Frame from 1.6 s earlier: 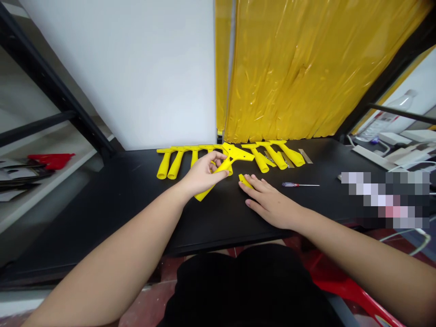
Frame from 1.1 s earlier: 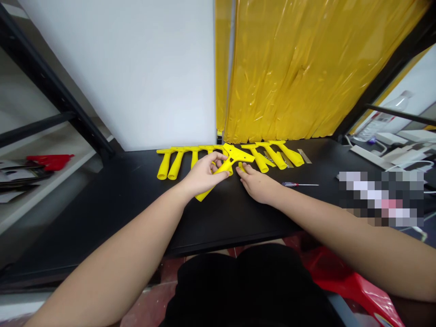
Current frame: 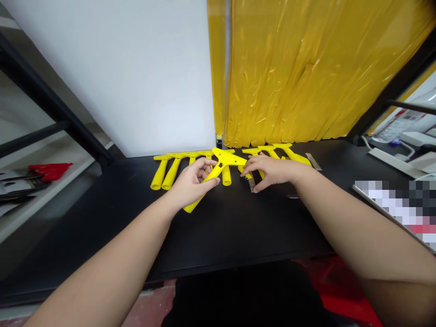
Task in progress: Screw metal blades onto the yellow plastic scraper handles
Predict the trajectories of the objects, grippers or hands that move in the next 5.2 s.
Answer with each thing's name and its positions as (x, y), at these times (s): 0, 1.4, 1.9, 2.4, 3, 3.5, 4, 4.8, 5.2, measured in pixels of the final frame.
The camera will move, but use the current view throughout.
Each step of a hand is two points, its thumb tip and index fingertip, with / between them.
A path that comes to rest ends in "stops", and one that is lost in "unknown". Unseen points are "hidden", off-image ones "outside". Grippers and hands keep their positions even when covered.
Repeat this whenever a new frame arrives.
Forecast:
yellow scraper handle without blade: (211, 177) (208, 176) (208, 177) (210, 179) (241, 166) (246, 165) stops
metal scraper blade: (252, 183) (250, 173) stops
left hand: (220, 182)/(217, 166) (211, 175)/(209, 161) (210, 175)/(214, 162) (208, 174)/(215, 165) (240, 163)/(238, 158) (246, 162)/(242, 161) (225, 159)/(225, 157) (250, 182)/(248, 171) (249, 180)/(248, 174)
right hand: (254, 193)/(242, 179) (250, 165)/(248, 165) (256, 165)/(259, 159) (272, 147)/(272, 147) (255, 164)/(262, 159) (257, 166)/(261, 161) (260, 159)/(266, 159) (267, 160)/(269, 158) (259, 172)/(260, 162)

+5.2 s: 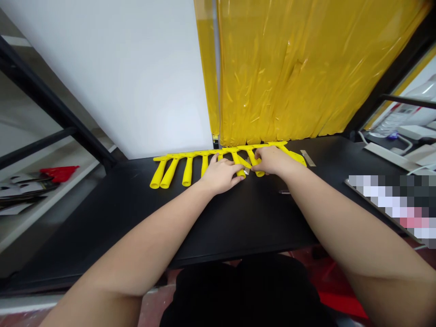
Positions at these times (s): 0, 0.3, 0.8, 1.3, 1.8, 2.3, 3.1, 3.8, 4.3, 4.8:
yellow scraper with blade: (158, 174) (158, 174) (158, 174) (158, 174) (158, 174) (158, 174) (158, 174) (152, 174) (147, 177) (145, 176)
left hand: (243, 178)/(243, 172) (244, 178)/(244, 170) (244, 178)/(245, 168) (244, 178)/(244, 164) (208, 164)/(205, 156) (207, 166)/(204, 158) (203, 169)/(200, 159) (167, 163)/(163, 157) (159, 170)/(155, 166) unknown
right hand: (253, 170)/(255, 161) (252, 170)/(255, 160) (252, 170)/(255, 160) (251, 168)/(256, 160) (227, 176)/(224, 166) (220, 186)/(215, 178) (219, 186)/(213, 176) stops

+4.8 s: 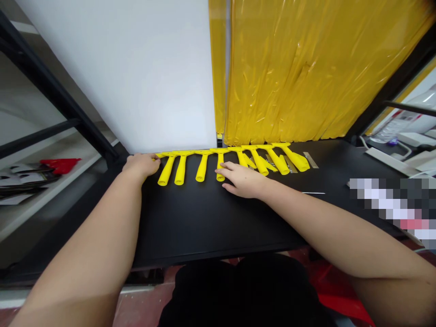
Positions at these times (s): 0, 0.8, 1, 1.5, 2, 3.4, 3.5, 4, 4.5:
yellow scraper with blade: (220, 163) (220, 163) (219, 164) (214, 172) (211, 176) (237, 191) (238, 194) stops
small screwdriver: (307, 193) (307, 193) (307, 193) (307, 193) (295, 189) (270, 142) (267, 146) (256, 166) (253, 166)
right hand: (224, 185)/(215, 172) (223, 184)/(214, 173) (222, 184)/(213, 173) (219, 195)/(208, 186) (282, 183)/(278, 178) (268, 135)/(273, 130) (263, 141)/(268, 136) (248, 166)/(256, 156) (248, 166)/(257, 157)

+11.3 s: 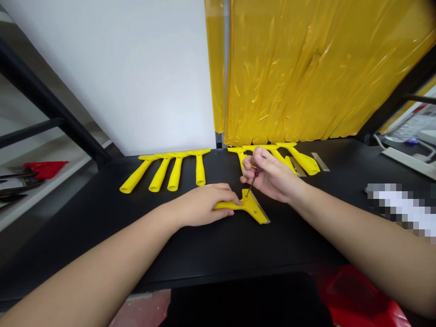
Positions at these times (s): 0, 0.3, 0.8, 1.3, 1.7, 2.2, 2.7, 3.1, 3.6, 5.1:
yellow scraper with blade: (237, 205) (237, 206) (237, 206) (231, 204) (231, 204) (230, 204) (229, 204) (229, 205) (230, 204) (227, 195)
small screwdriver: (253, 177) (253, 175) (252, 176) (251, 178) (261, 175) (253, 190) (251, 193) (250, 195) (251, 195) (249, 184)
left hand: (233, 213)/(242, 208) (233, 213)/(242, 209) (233, 212)/(241, 209) (230, 212)/(227, 210) (229, 212)/(226, 211) (226, 211)/(223, 211) unknown
right hand: (254, 154)/(258, 163) (256, 151)/(256, 162) (255, 156)/(255, 167) (257, 148)/(260, 172) (269, 147)/(268, 164) (256, 169)/(260, 175) (252, 185)/(255, 183) (255, 190)/(254, 185) (258, 184)/(255, 182) (253, 159)/(252, 171)

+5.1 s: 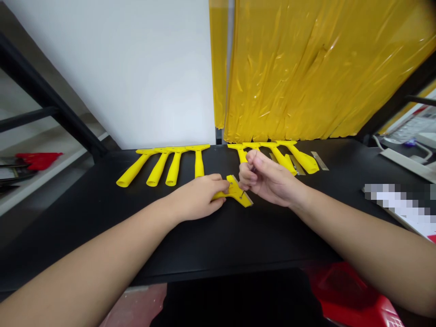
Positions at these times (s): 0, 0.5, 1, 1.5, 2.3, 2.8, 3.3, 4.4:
yellow scraper with blade: (225, 192) (225, 191) (225, 191) (224, 186) (225, 188) (225, 188) (224, 185) (213, 199)
small screwdriver: (249, 180) (249, 179) (250, 178) (257, 168) (255, 173) (254, 173) (265, 166) hidden
left hand: (224, 199)/(225, 199) (224, 198)/(226, 197) (223, 197)/(225, 197) (224, 193)/(223, 193) (223, 194)/(225, 193) (223, 194)/(225, 193) (224, 189)/(226, 188) (226, 185)/(230, 175)
right hand: (254, 155)/(252, 167) (255, 156)/(250, 165) (255, 157)/(254, 168) (283, 127)/(262, 150) (264, 144)/(261, 158) (261, 150)/(260, 163) (284, 127)/(270, 157) (238, 194)/(236, 178)

